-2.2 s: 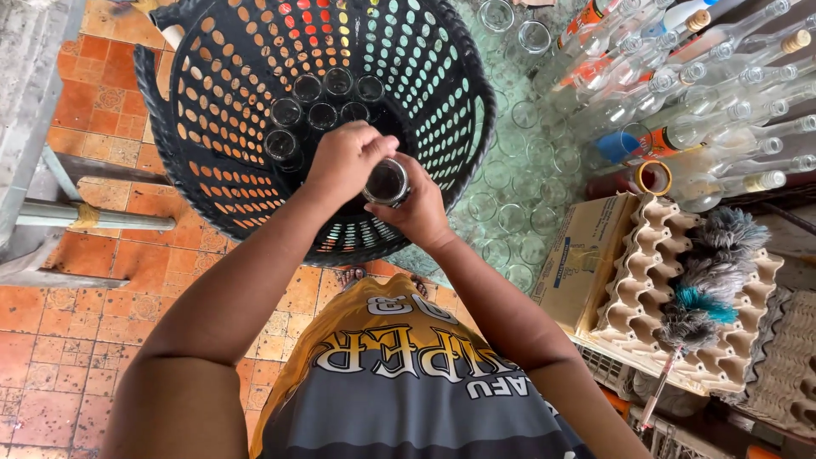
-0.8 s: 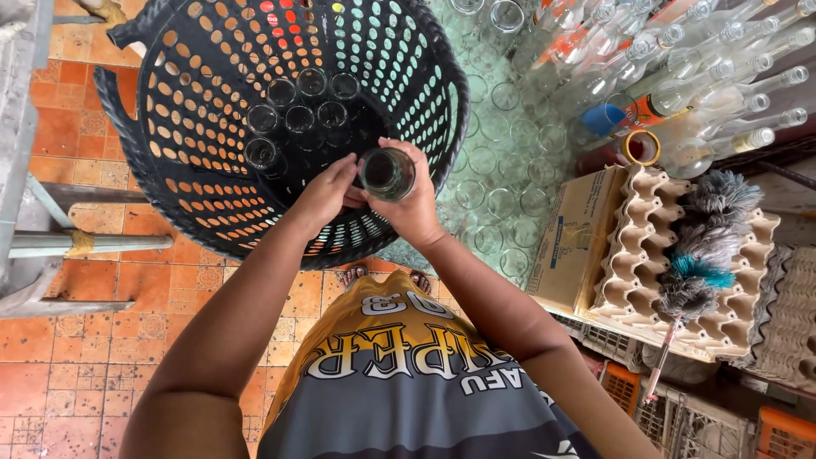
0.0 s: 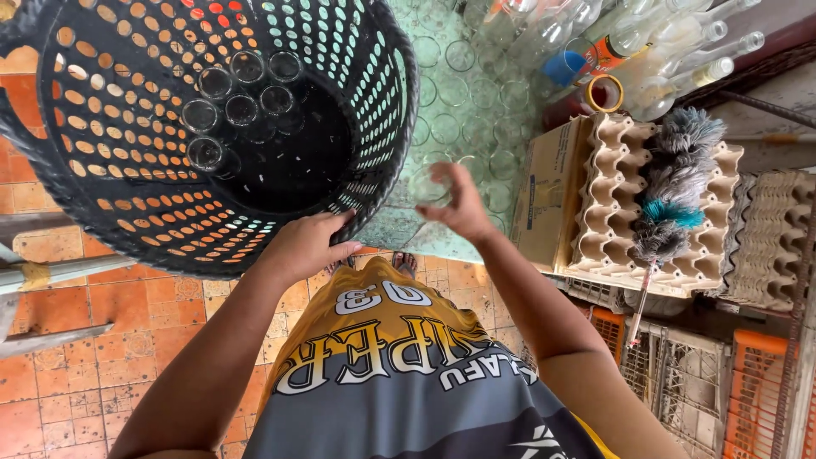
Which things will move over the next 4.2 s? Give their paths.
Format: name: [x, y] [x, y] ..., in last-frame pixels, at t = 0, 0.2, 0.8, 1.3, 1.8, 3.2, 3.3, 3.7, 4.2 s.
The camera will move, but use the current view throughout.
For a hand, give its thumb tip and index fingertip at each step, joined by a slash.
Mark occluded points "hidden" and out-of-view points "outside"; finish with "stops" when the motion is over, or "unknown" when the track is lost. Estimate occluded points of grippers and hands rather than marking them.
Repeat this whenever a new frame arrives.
black perforated plastic basket: [219, 125] [220, 126] [217, 127] [219, 116] [206, 112] [210, 124] [210, 129] [212, 135] [207, 116]
clear drinking glass: [435, 191] [412, 193] hidden hidden hidden hidden hidden hidden hidden
clear drinking glass: [210, 156] [210, 156] [210, 156] [210, 156] [205, 154] [471, 149] [453, 177] [430, 203] [432, 193]
left hand: [355, 243]/[354, 211] [354, 244]/[355, 211] [354, 245]/[355, 214] [366, 249]/[358, 215] [245, 143]/[173, 134] [334, 260]/[332, 227] stops
right hand: [413, 213]/[428, 174] [395, 214]/[399, 173] [404, 190]/[409, 152] [341, 175]/[342, 149] [310, 170]/[323, 120] [471, 171]/[505, 127] [455, 200]/[473, 157] [423, 222]/[412, 191] [426, 210]/[411, 197]

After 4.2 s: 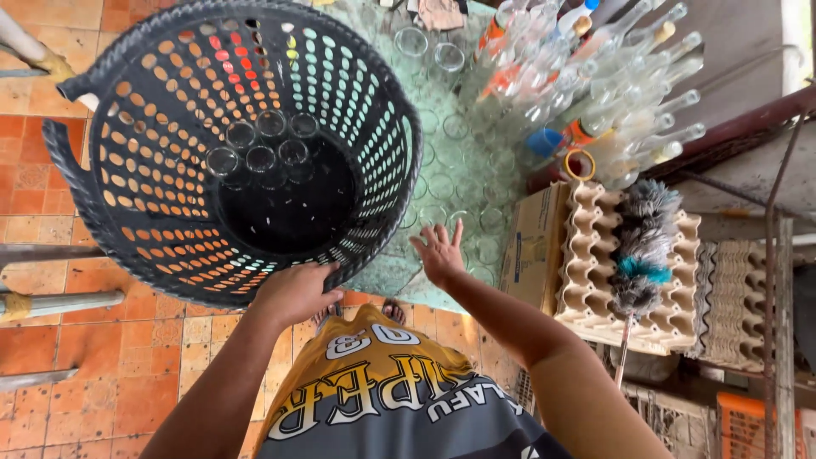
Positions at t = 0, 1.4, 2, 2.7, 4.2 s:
black perforated plastic basket: [245, 156] [250, 149] [253, 156] [285, 169] [270, 169]
clear drinking glass: [294, 157] hidden [305, 151] [325, 206] [332, 184]
left hand: [339, 290]/[338, 266] [311, 164]/[292, 135] [317, 156]/[301, 129] [285, 197]/[280, 181] [340, 279]/[319, 251]
right hand: [424, 256]/[411, 243] [353, 188]/[363, 158] [330, 202]/[350, 153] [339, 232]/[338, 183] [343, 213]/[360, 171]

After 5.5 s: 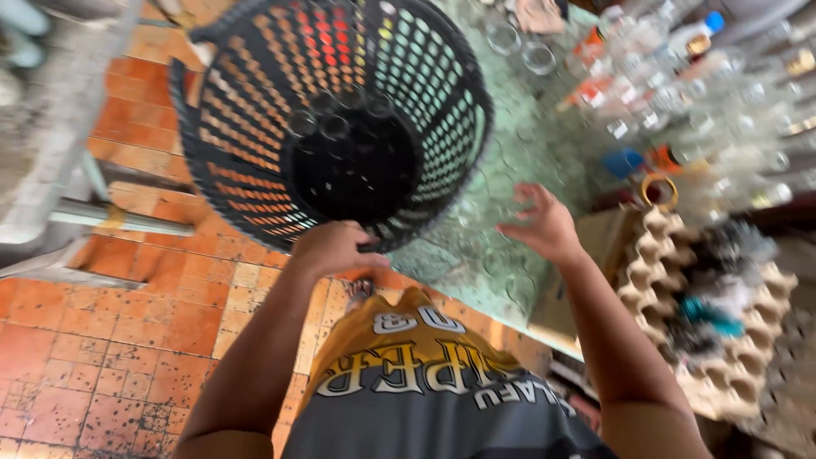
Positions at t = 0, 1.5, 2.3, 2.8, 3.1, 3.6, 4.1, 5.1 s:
black perforated plastic basket: [338, 125] [339, 137] [337, 144] [335, 140] [341, 128] [340, 114] [331, 105] [341, 111]
clear drinking glass: [513, 213] [443, 232] [443, 241] hidden hidden hidden hidden hidden
clear drinking glass: [335, 131] [335, 131] [335, 131] [335, 131] [335, 131] [335, 131] [327, 119] [362, 115]
left hand: [386, 263]/[373, 247] [396, 259]/[376, 241] [395, 259]/[376, 242] [397, 258]/[376, 241] [396, 258]/[376, 241] [394, 256]/[375, 244] [337, 139]/[343, 106] [343, 113]/[341, 93]
right hand: [497, 233]/[517, 189] [453, 242]/[427, 227] [455, 268]/[434, 231] [450, 245]/[430, 231] [447, 264]/[424, 232] [402, 170]/[407, 142] [396, 149]/[414, 129] [380, 161]/[418, 108]

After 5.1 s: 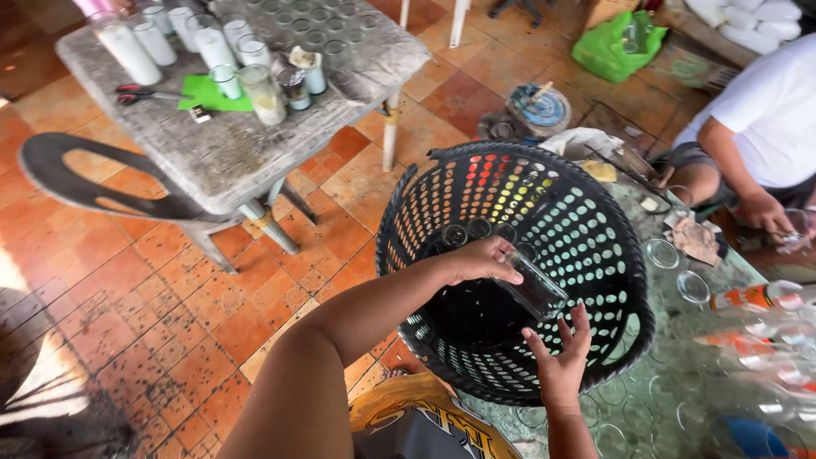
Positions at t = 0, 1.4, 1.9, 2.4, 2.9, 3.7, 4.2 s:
black perforated plastic basket: [513, 272] [516, 269] [498, 261] [499, 256] [502, 257] [486, 246] [449, 249]
clear drinking glass: [530, 286] [543, 314] [789, 326] [658, 293] [620, 288] hidden hidden
clear drinking glass: [520, 258] [520, 258] [520, 258] [520, 258] [520, 258] [520, 258] [498, 260]
left hand: [519, 279]/[515, 254] [543, 394]/[508, 366] [522, 415]/[522, 384] [526, 412]/[523, 379] [531, 411]/[524, 380] [448, 376]/[477, 363] [379, 369]/[408, 361]
right hand: [529, 331]/[581, 304] [529, 340]/[577, 331] [762, 337]/outside [630, 298]/[661, 275] [626, 298]/[614, 273] [662, 274]/[680, 256] [502, 273]/[506, 254]

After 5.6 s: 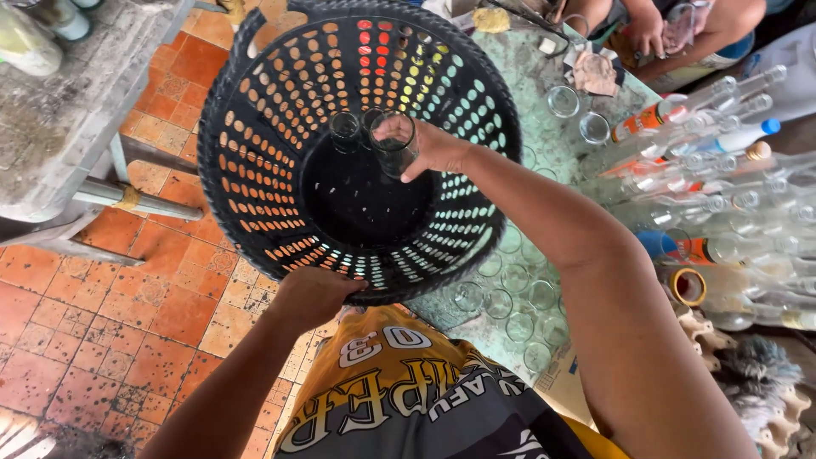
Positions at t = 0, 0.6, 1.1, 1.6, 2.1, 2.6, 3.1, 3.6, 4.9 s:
clear drinking glass: [395, 144] [583, 99] [536, 153] [512, 177] hidden hidden hidden hidden hidden
clear drinking glass: [372, 125] [372, 125] [372, 125] [372, 125] [372, 125] [372, 125] [372, 125] [389, 146] [452, 110]
left hand: [340, 297]/[357, 289] [330, 293]/[363, 278] [331, 298]/[365, 279] [340, 306]/[364, 285] [337, 306]/[364, 285] [326, 290]/[359, 280] [326, 297]/[354, 285] [325, 301]/[356, 290] [318, 292]/[358, 280]
right hand: [400, 184]/[378, 133] [639, 89]/[616, 76] [528, 175]/[544, 144] [501, 203]/[499, 159] [504, 208]/[507, 164] [494, 157]/[525, 119] [496, 167]/[497, 126] [402, 162]/[398, 122] [536, 87]/[469, 98]

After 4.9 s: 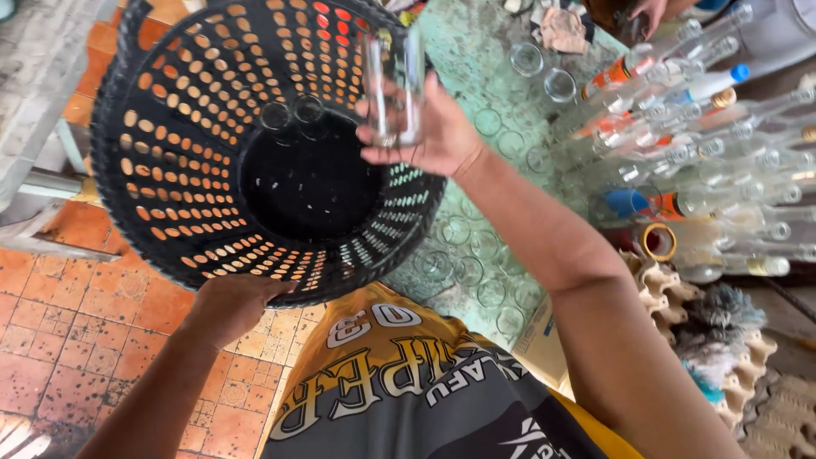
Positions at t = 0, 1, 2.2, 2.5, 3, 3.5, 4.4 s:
black perforated plastic basket: [270, 150] [269, 161] [280, 153] [291, 147] [285, 141] [268, 158] [265, 172]
clear drinking glass: [394, 89] [455, 170] hidden hidden hidden hidden hidden
clear drinking glass: [309, 113] [309, 113] [309, 113] [302, 114] [314, 107] [409, 70] [464, 186]
left hand: [251, 298]/[295, 281] [247, 304]/[292, 284] [264, 306]/[292, 292] [274, 303]/[296, 291] [266, 300]/[293, 288] [256, 299]/[296, 279] [258, 302]/[297, 284]
right hand: [429, 76]/[367, 89] [445, 192]/[448, 151] [330, 118]/[304, 75] [301, 136]/[292, 89] [311, 93]/[342, 83] [416, 105]/[375, 39] [443, 206]/[459, 169]

